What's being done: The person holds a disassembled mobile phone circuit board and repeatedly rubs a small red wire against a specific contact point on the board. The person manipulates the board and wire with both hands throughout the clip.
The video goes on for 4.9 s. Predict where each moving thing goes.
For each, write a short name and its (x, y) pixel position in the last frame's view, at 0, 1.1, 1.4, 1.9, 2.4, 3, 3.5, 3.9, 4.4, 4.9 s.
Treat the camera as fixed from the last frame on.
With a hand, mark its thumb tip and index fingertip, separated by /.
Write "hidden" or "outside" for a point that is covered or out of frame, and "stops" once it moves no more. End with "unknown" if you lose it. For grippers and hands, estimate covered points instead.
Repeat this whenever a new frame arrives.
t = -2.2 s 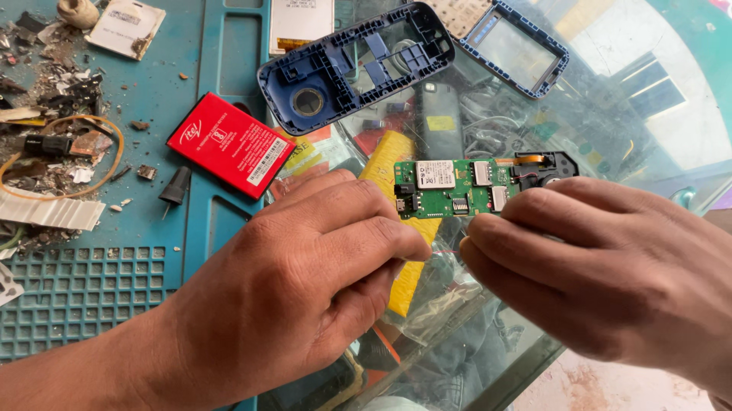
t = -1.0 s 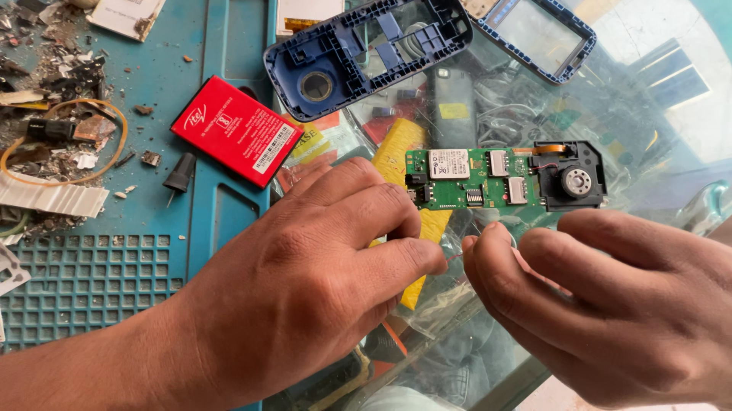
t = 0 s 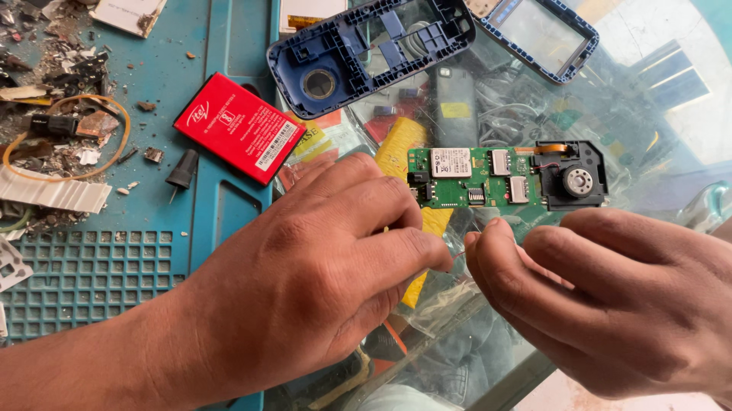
small red wire: (457, 251) (481, 234) (489, 229) hidden hidden hidden hidden hidden (473, 245) (477, 231)
left hand: (410, 284)/(436, 259) (452, 287)/(466, 246) (436, 258)/(448, 224) (464, 256)/(452, 225) (450, 255)/(478, 202) (449, 274)/(466, 242) (444, 264)/(466, 220) (453, 281)/(470, 240) (447, 267)/(459, 231) (436, 228)/(430, 202)
right hand: (487, 268)/(479, 247) (481, 267)/(484, 235) (502, 242)/(521, 211) (477, 262)/(475, 229) (478, 258)/(490, 226) (480, 265)/(485, 235) (475, 260)/(503, 195) (476, 249)/(489, 231) (489, 249)/(502, 223) (504, 234)/(516, 212)

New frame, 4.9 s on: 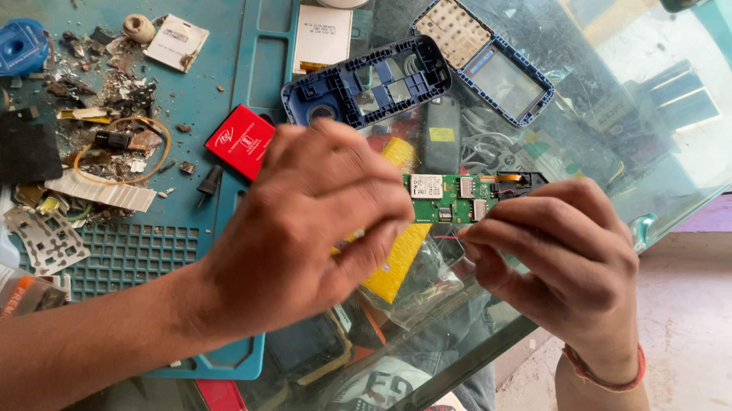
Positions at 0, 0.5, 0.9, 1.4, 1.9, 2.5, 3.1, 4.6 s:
green phone circuit board: (469, 196) (469, 196) (469, 196) (467, 201) (460, 201) (454, 202) (460, 206) (453, 194)
small red wire: (446, 236) hidden hidden hidden (403, 222) (397, 211) (398, 212) (417, 231)
left hand: (407, 230)/(402, 210) (408, 272)/(418, 242) (411, 251)/(415, 227) (402, 227)/(395, 214) (389, 225)/(381, 217) (386, 223)/(365, 217) (391, 237)/(364, 223) (398, 254)/(372, 252)
right hand: (468, 240)/(474, 222) (444, 263)/(450, 251) (426, 266)/(452, 215) (439, 239)/(443, 189) (439, 247)/(444, 189) (447, 240)/(448, 193) (458, 224)/(457, 196) (452, 236)/(478, 219)

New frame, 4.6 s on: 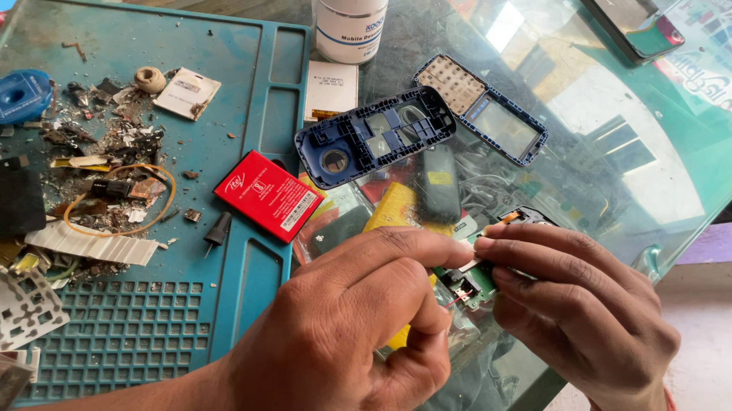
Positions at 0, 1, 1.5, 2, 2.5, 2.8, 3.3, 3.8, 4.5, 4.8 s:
left hand: (435, 327)/(411, 330) (437, 331)/(417, 321) (439, 334)/(425, 315) (436, 329)/(431, 304) (442, 322)/(432, 299) (442, 314)/(429, 294) (440, 309)/(424, 292) (436, 307)/(422, 291) (443, 306)/(437, 290) (444, 306)/(441, 279)
right hand: (479, 294)/(509, 276) (475, 299)/(504, 278) (479, 297)/(500, 285) (479, 299)/(494, 291) (478, 304)/(495, 291) (478, 307)/(497, 294) (472, 311)/(481, 275) (482, 318)/(462, 268) (480, 304)/(457, 260) (482, 317)/(460, 252)

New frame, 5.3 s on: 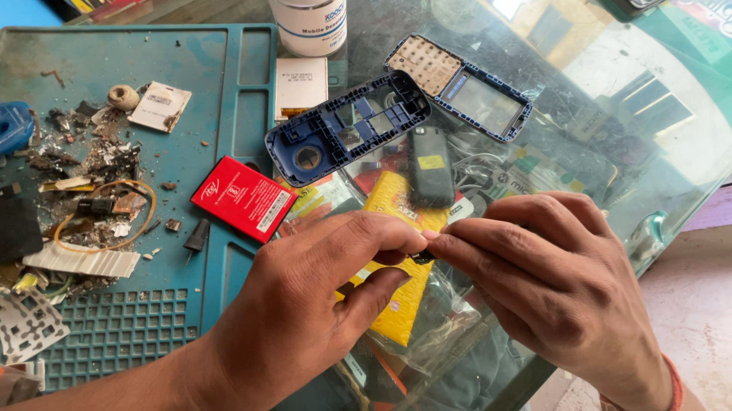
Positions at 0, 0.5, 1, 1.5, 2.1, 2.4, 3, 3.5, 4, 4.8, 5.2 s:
green phone circuit board: hidden (476, 242) (492, 236) (488, 221) stops
left hand: (400, 274)/(410, 239) (409, 276)/(418, 249) (386, 277)/(406, 225) (375, 298)/(393, 254) (394, 257)/(387, 239) (397, 265)/(397, 245) (402, 301)/(402, 242) (392, 295)/(402, 249) (390, 294)/(403, 255) (401, 274)/(396, 231) (384, 296)/(405, 256)
right hand: (465, 298)/(435, 232) (451, 284)/(443, 240) (454, 275)/(464, 243) (446, 256)/(447, 221) (432, 294)/(424, 255) (433, 294)/(422, 258) (431, 282)/(432, 248) (437, 270)/(449, 243) (447, 298)/(426, 263) (457, 269)/(451, 240) (446, 300)/(429, 262)

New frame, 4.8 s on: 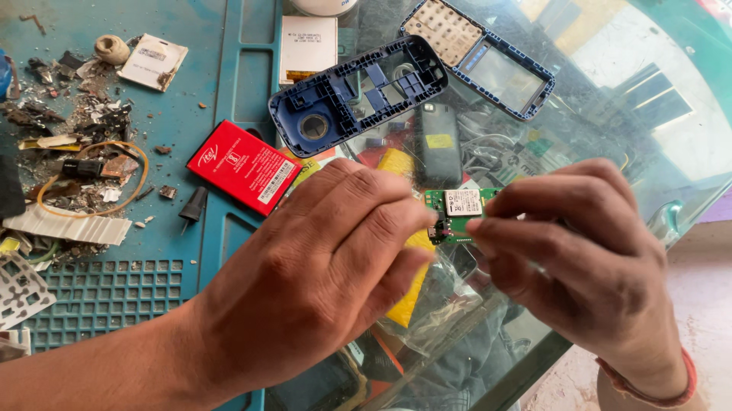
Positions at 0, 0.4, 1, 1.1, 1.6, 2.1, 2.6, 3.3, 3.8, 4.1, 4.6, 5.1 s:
small red wire: hidden hidden hidden hidden hidden (454, 252) (437, 270) (433, 260) (429, 267) (427, 268) hidden hidden
left hand: (423, 260)/(423, 213) (404, 283)/(429, 241) (413, 282)/(434, 241) (409, 288)/(432, 246) (411, 298)/(442, 256) (417, 248)/(407, 226) (296, 283)/(310, 261) (352, 305)/(364, 282) (376, 298)/(383, 267) (399, 278)/(407, 246) (404, 319)/(424, 273) (405, 319)/(425, 272)
right hand: (476, 256)/(475, 226) (462, 288)/(450, 248) (447, 281)/(456, 234) (447, 295)/(459, 251) (465, 271)/(465, 241) (454, 264)/(479, 236) (451, 275)/(465, 264) (477, 275)/(451, 253) (474, 291)/(452, 267) (469, 283)/(445, 268) (452, 289)/(446, 265) (463, 273)/(442, 260)

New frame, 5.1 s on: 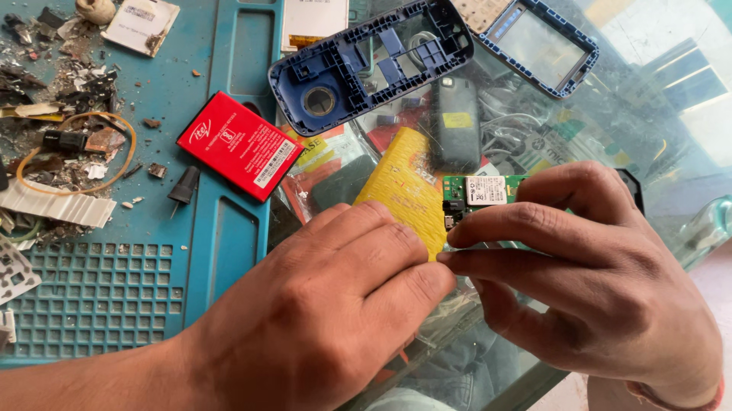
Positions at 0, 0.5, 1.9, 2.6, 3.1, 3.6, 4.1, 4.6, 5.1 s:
left hand: (417, 324)/(442, 273) (417, 322)/(442, 277) (423, 327)/(446, 277) (420, 344)/(441, 280) (421, 328)/(446, 280) (418, 327)/(449, 279) (418, 323)/(449, 275) (421, 332)/(450, 281) (423, 329)/(448, 273)
right hand: (481, 269)/(459, 255) (486, 276)/(462, 258) (512, 290)/(472, 265) (504, 285)/(476, 269) (498, 279)/(473, 268) (489, 277)/(477, 268) (499, 280)/(475, 267) (492, 280)/(477, 265) (490, 281)/(477, 269)

